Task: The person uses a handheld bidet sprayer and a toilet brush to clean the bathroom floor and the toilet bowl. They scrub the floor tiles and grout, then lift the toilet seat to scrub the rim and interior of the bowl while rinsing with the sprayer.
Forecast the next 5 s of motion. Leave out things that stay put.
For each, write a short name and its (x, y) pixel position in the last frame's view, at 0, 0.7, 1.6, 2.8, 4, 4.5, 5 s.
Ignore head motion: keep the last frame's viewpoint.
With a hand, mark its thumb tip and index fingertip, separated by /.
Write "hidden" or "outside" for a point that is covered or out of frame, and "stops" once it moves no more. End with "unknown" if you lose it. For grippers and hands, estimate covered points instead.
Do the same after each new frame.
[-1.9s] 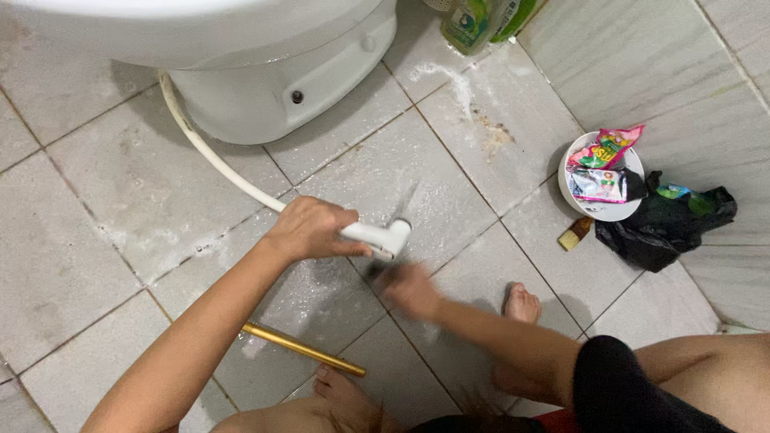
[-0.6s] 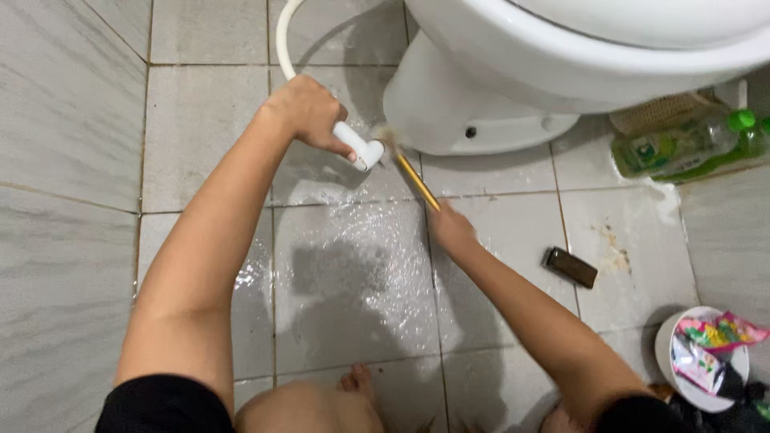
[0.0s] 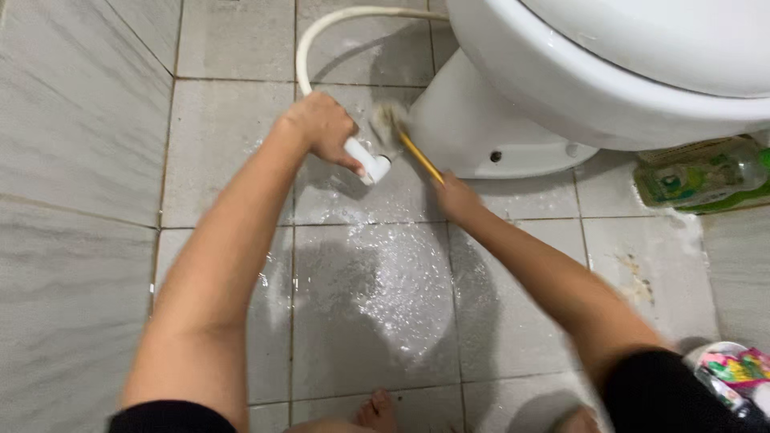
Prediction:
white bidet sprayer with hose: (360, 155) (348, 157) (360, 139) (315, 142) (339, 127) (313, 141) (303, 178)
gold-handled toilet brush: (417, 153) (401, 142) (417, 185) (409, 217) (318, 234) stops
left hand: (357, 179)/(332, 145) (341, 182)/(316, 140) (359, 164)/(328, 133) (311, 167)/(281, 126) (304, 93)/(318, 108) (328, 95)/(327, 82) (300, 116)/(325, 111)
right hand: (433, 178)/(441, 178) (419, 166)/(429, 169) (426, 208)/(433, 218) (435, 238)/(442, 238) (377, 154)/(379, 102) (337, 146)/(278, 133) (323, 218)/(280, 173)

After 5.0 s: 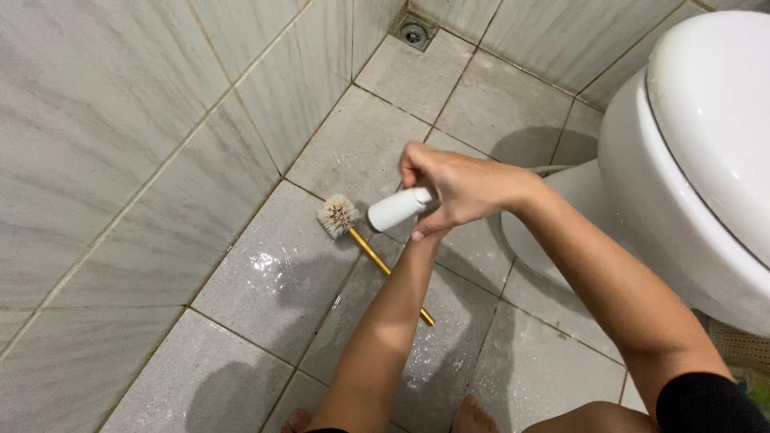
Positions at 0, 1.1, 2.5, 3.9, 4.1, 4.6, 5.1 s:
white bidet sprayer with hose: (407, 206) (444, 273) (439, 203) (452, 243) (449, 236) (438, 208) (389, 194)
gold-handled toilet brush: (375, 256) (368, 255) (408, 161) (410, 215) (403, 223) (359, 203) (331, 170)
left hand: (426, 160)/(447, 165) (376, 255)/(356, 256) (403, 174)/(407, 159) (395, 230)/(407, 208) (382, 240)/(397, 220) (350, 218)/(353, 202) (321, 186)/(325, 176)
right hand: (414, 243)/(403, 192) (420, 287)/(444, 266) (415, 204)/(441, 195) (433, 252)/(456, 241) (433, 242)/(457, 233) (418, 210)/(443, 202) (368, 193)/(394, 189)

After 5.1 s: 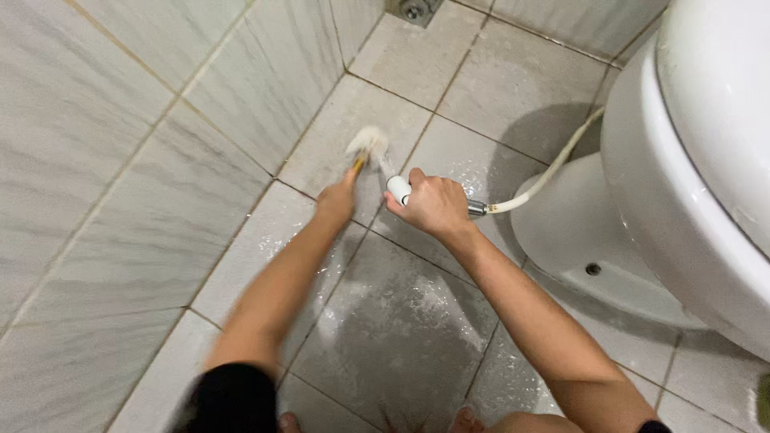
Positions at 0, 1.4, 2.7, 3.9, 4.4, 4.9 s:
white bidet sprayer with hose: (411, 195) (408, 192) (450, 151) (464, 165) (453, 167) (436, 172)
gold-handled toilet brush: (355, 171) (351, 203) (390, 146) (410, 176) (369, 125) (379, 184)
left hand: (347, 186)/(351, 174) (348, 221)/(345, 211) (383, 161)/(386, 142) (404, 194)/(410, 184) (369, 142)/(369, 128) (371, 201)/(369, 186)
right hand: (389, 196)/(417, 190) (387, 192)/(412, 189) (428, 141)/(453, 151) (442, 154)/(467, 164) (431, 158)/(455, 167) (415, 162)/(439, 168)

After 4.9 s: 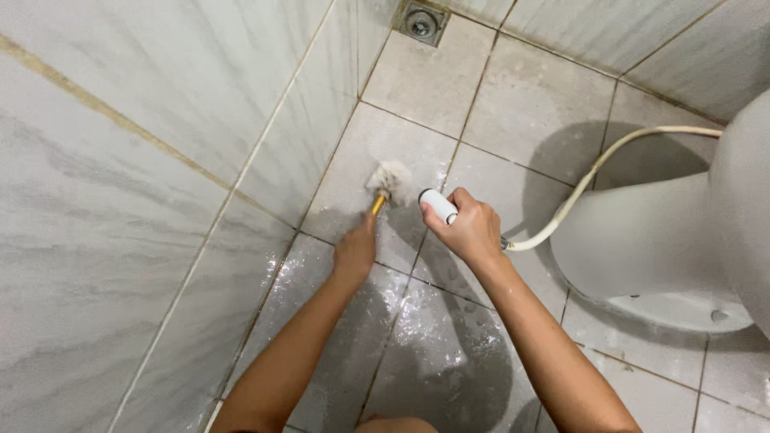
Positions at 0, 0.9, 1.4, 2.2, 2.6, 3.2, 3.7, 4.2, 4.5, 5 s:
white bidet sprayer with hose: (449, 213) (420, 235) (421, 248) (454, 225) (464, 292) (549, 288) (542, 299) (555, 347) (510, 356) (494, 359)
gold-handled toilet brush: (374, 210) (340, 166) (299, 266) (317, 282) (449, 210) (525, 203) (494, 241) (471, 287) (463, 254) (449, 306)
left hand: (367, 230)/(363, 213) (344, 184)/(338, 168) (301, 283)/(294, 283) (317, 299)/(307, 300) (440, 214)/(437, 211) (527, 202)/(525, 196) (475, 245)/(475, 238) (475, 287)/(473, 280) (454, 252)/(446, 244) (434, 307)/(429, 303)
right hand: (426, 204)/(451, 207) (393, 234)/(420, 233) (396, 246)/(419, 242) (429, 223)/(456, 227) (445, 290)/(470, 283) (524, 278)/(531, 280) (524, 289)/(533, 291) (529, 343)/(540, 343) (496, 349)/(511, 359) (483, 353)/(489, 344)

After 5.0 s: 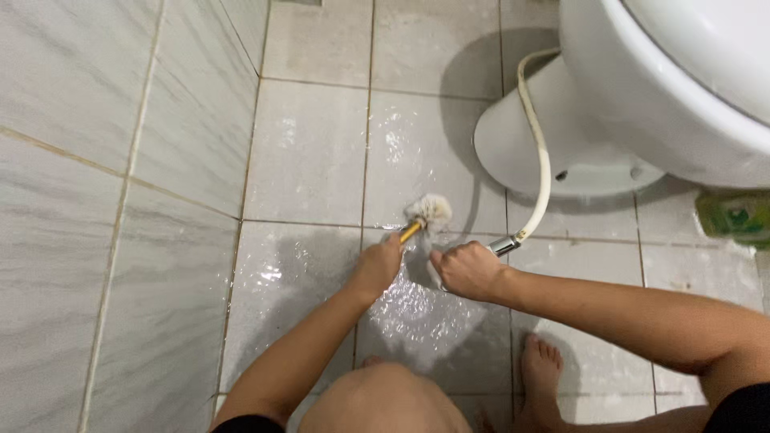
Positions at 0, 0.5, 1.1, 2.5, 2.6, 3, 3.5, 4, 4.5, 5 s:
white bidet sprayer with hose: (455, 265) (376, 157) (361, 136) (357, 56) (361, 55) (368, 38) (338, 38) (340, 30) (344, 53) (368, 17)
gold-handled toilet brush: (403, 236) (332, 132) (351, 150) (345, 108) (339, 49) (332, 26) (297, 66) (303, 16) (333, 19) (336, 84)
left hand: (394, 246)/(389, 245) (336, 145)/(329, 147) (407, 151)/(402, 140) (340, 57)/(372, 47) (347, 56)/(382, 50) (349, 36)/(386, 39) (311, 26)/(354, 30) (316, 25)/(362, 33) (321, 42)/(364, 49) outside/(393, 16)
right hand: (444, 263)/(447, 254) (356, 157)/(381, 142) (338, 160)/(366, 125) (359, 130)/(361, 108) (363, 104)/(368, 85) (346, 90)/(349, 71) (314, 90)/(313, 74) (316, 84)/(316, 71) (339, 35)/(343, 25) (357, 135)/(358, 128)

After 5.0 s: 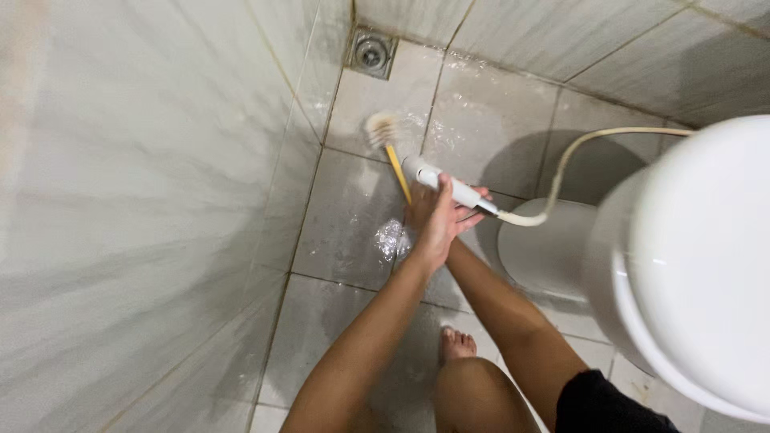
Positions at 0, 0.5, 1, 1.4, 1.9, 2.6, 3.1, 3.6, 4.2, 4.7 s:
white bidet sprayer with hose: (445, 185) (477, 181) hidden hidden hidden outside outside outside outside outside
gold-handled toilet brush: (396, 167) (415, 159) stops
left hand: (439, 174)/(466, 183) (526, 185)/(503, 171) unknown
right hand: (401, 223)/(404, 213) (559, 292)/(588, 251) unknown

